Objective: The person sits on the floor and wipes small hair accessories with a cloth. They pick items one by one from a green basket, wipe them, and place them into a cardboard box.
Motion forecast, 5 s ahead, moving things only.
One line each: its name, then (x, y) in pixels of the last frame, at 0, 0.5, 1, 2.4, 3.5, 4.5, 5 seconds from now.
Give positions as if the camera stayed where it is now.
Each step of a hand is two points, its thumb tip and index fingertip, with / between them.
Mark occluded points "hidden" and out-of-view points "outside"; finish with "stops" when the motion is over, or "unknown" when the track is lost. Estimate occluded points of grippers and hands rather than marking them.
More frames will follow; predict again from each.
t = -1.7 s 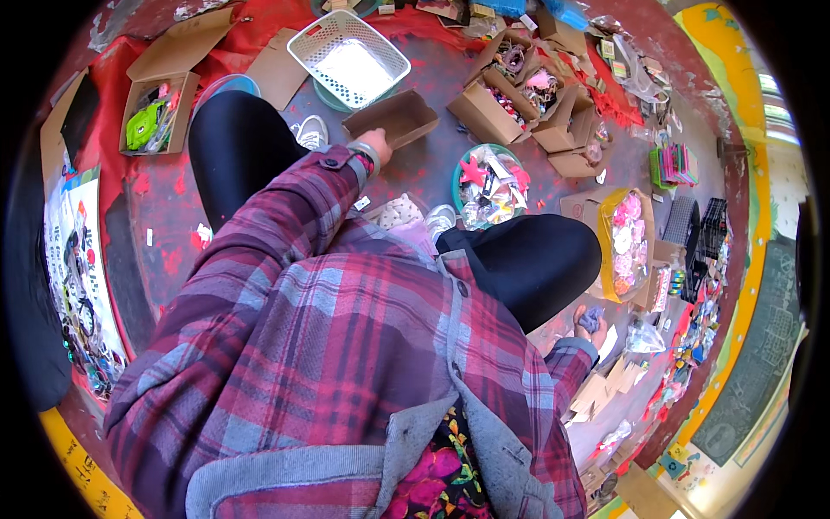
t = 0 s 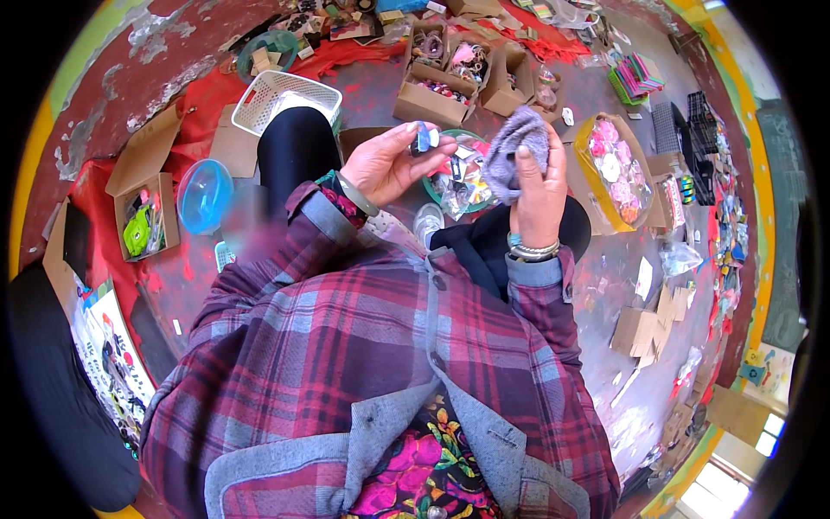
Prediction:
lavender cloth: (514, 149) (416, 158) (499, 179) (559, 124) (573, 140) (483, 125) (527, 142)
dark blue star hair clip: (423, 138) (375, 104) (390, 151) (373, 143) hidden hidden hidden
pink star hair clip: (441, 167) (441, 167) (441, 167) (441, 167) (445, 166) (467, 167) (419, 130)
left hand: (410, 125)/(435, 127) (355, 101)/(382, 93) (377, 139)/(396, 139) (372, 128)/(377, 138) (442, 172)/(443, 159) (465, 131)/(480, 131) (408, 115)/(425, 116)
right hand: (526, 150)/(532, 125) (433, 183)/(423, 158) (516, 164)/(515, 149) (589, 114)/(568, 98) (602, 135)/(584, 116) (482, 137)/(493, 119) (557, 131)/(542, 129)

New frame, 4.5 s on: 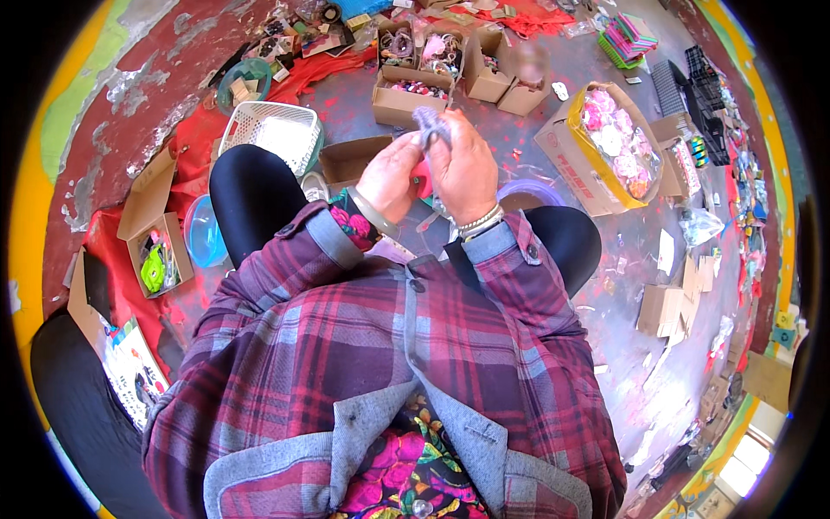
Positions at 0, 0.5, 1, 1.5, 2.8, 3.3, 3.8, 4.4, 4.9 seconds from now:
lavender cloth: (432, 127) (493, 132) (552, 128) (627, 150) (596, 150) (591, 136) (487, 98) (434, 167) (489, 120)
pink star hair clip: (423, 175) (380, 142) (362, 163) hidden hidden hidden hidden hidden hidden
pink claw hair clip: (472, 143) (472, 143) (472, 143) (472, 143) (473, 154) (477, 113) (462, 109) (373, 89) (404, 122)
left hand: (415, 137)/(434, 132) (367, 128)/(386, 125) (349, 155)/(352, 156) (380, 132)/(381, 133) (466, 146)/(472, 139) (470, 104)/(471, 104) (470, 112)/(468, 110) (360, 86)/(387, 82) (403, 126)/(423, 132)
right hand: (433, 141)/(442, 118) (524, 113)/(508, 115) (579, 122)/(562, 115) (656, 157)/(637, 123) (614, 148)/(595, 128) (618, 140)/(599, 116) (499, 114)/(507, 90) (457, 161)/(446, 139) (506, 129)/(501, 106)

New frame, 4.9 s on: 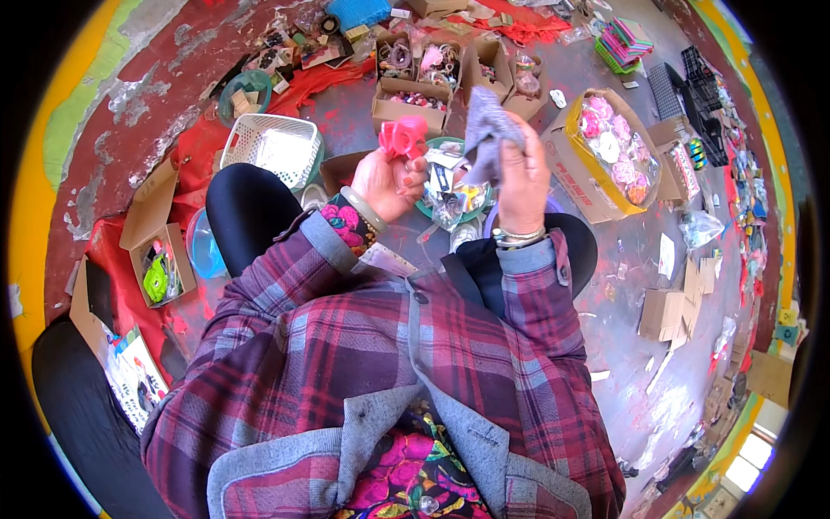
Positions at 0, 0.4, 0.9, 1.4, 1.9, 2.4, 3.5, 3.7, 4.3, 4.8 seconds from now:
lavender cloth: (488, 134) (487, 152) (498, 153) (570, 150) (594, 170) (580, 162) (530, 145) (499, 141) (403, 167) (453, 229)
pink claw hair clip: (403, 136) (351, 107) (371, 171) (387, 176) stops
dark rectangular hair clip: hidden hidden hidden hidden hidden (453, 154) (390, 153) (412, 148) (378, 135) (396, 183)
cream backing card: hidden hidden hidden hidden (431, 152) (451, 153) (395, 153) (414, 148) (377, 134) (405, 169)
left hand: (403, 141)/(422, 146) (338, 108)/(352, 117) (360, 162)/(364, 180) (367, 156)/(371, 163) (441, 172)/(444, 160) (442, 164)/(447, 159) (388, 122)/(411, 125) (401, 124)/(427, 130) (378, 89)/(397, 108) (401, 94)/(430, 124)
right hand: (504, 142)/(498, 119) (502, 149)/(499, 129) (519, 145)/(513, 128) (599, 154)/(589, 137) (629, 174)/(619, 155) (617, 163)/(605, 145) (569, 135)/(552, 121) (532, 134)/(526, 115) (435, 201)/(411, 183) (442, 164)/(434, 189)

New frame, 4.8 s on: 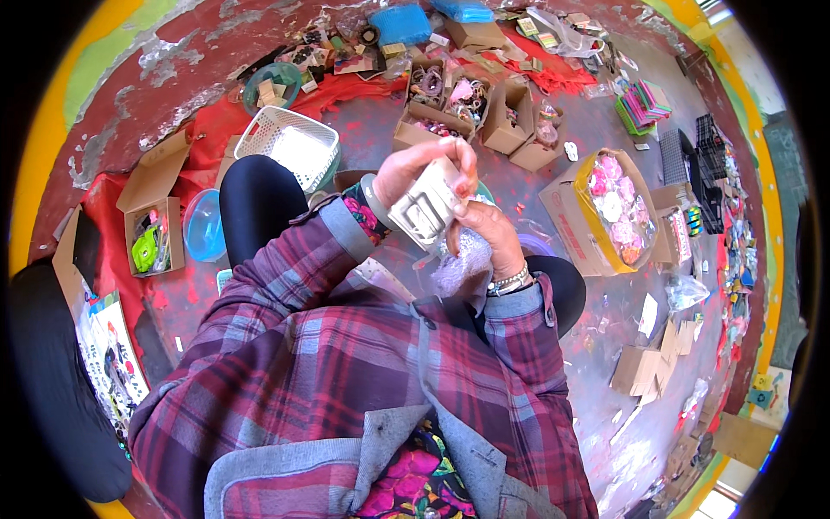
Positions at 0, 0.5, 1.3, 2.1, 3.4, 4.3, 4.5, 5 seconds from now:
lavender cloth: (463, 266) (476, 257) (494, 245) (491, 243) (563, 231) (631, 342) (612, 317) (502, 170)
dark rectangular hair clip: (423, 215) (455, 184) (455, 202) (449, 197) (393, 161) (405, 193) (411, 191) (381, 151)
cream backing card: (431, 202) (470, 183) (495, 182) (496, 183) (606, 188) hidden hidden (600, 343)
left hand: (445, 131)/(465, 166) (446, 146)/(469, 152) (446, 182)/(464, 173) (439, 181)/(460, 172) (384, 139)/(393, 140) (381, 177)/(386, 171) (384, 179)/(399, 169) (381, 152)/(389, 162)
right hand: (465, 203)/(451, 225) (484, 208)/(485, 192) (522, 198)/(511, 201) (518, 198)/(510, 213) (608, 213)/(597, 204) (647, 346)/(646, 333) (638, 329)/(638, 313) (560, 175)/(554, 161)

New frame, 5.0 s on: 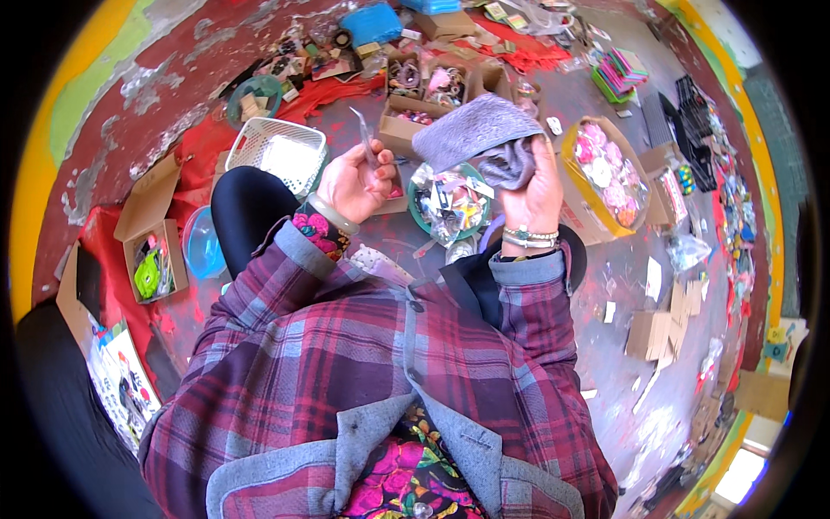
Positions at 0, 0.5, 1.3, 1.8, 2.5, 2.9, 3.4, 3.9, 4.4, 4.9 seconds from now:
lavender cloth: (482, 139) (420, 171) (519, 166) (633, 191) (573, 184) (544, 191) (539, 160) (476, 171) (505, 164) (517, 182)
dark rectangular hair clip: (366, 138) (385, 148) (364, 191) hidden hidden hidden hidden hidden hidden hidden
white oblong hair clip: hidden hidden hidden hidden (442, 174) (446, 163) (458, 155) (447, 167) (436, 180) (369, 176)
left hand: (366, 138)/(375, 146) (382, 139)/(385, 145) (351, 174)/(346, 181) (361, 145)/(361, 152) (457, 194)/(444, 187) (435, 167)/(437, 166) (449, 158)/(455, 152) (456, 179)/(473, 170) (418, 185)/(434, 171) (352, 179)/(359, 169)
right hand: (539, 135)/(531, 123) (438, 171)/(436, 153) (561, 171)/(557, 155) (654, 198)/(646, 171) (567, 173)/(565, 177) (533, 191)/(538, 203) (543, 173)/(545, 167) (457, 188)/(463, 167) (500, 171)/(507, 156) (529, 170)/(529, 157)

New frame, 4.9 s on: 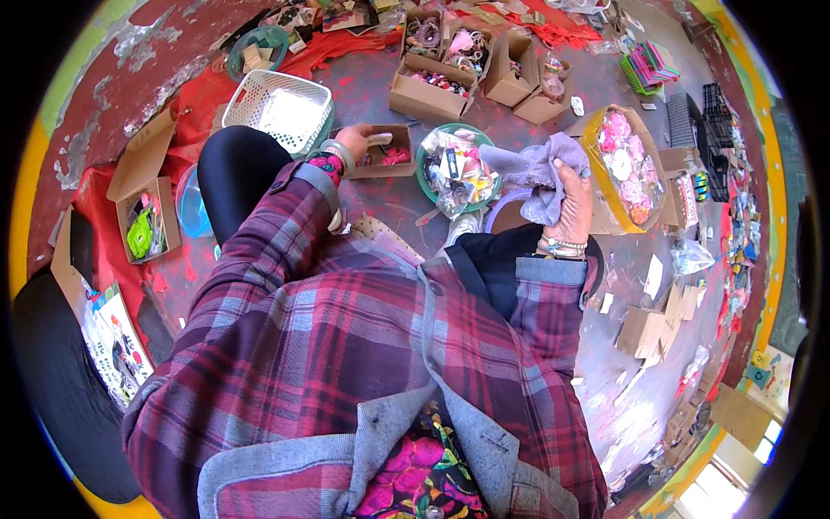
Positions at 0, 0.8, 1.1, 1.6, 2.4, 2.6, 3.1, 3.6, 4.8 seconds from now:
lavender cloth: (545, 173) (618, 208) (610, 203) (599, 194) (535, 146) (536, 174) (524, 192) (521, 181) (516, 194)
white card with beaded hair clip: (495, 161) (495, 161) (495, 161) (499, 132) (494, 130) (477, 125) (488, 159) stops
left hand: (360, 140)/(368, 129) (475, 162)/(476, 157) (494, 172)/(491, 158) (487, 140)/(482, 138) (477, 135)/(494, 133) (439, 135)/(466, 119) (432, 140)/(449, 114) (466, 150)/(471, 136) (462, 154)/(465, 133)
right hand: (560, 162)/(562, 148) (646, 221)/(650, 198) (639, 220)/(641, 195) (633, 206)/(628, 182) (528, 168)/(528, 143) (537, 166)/(530, 154) (511, 171)/(505, 158) (509, 168)/(509, 157) (504, 174)/(499, 168)

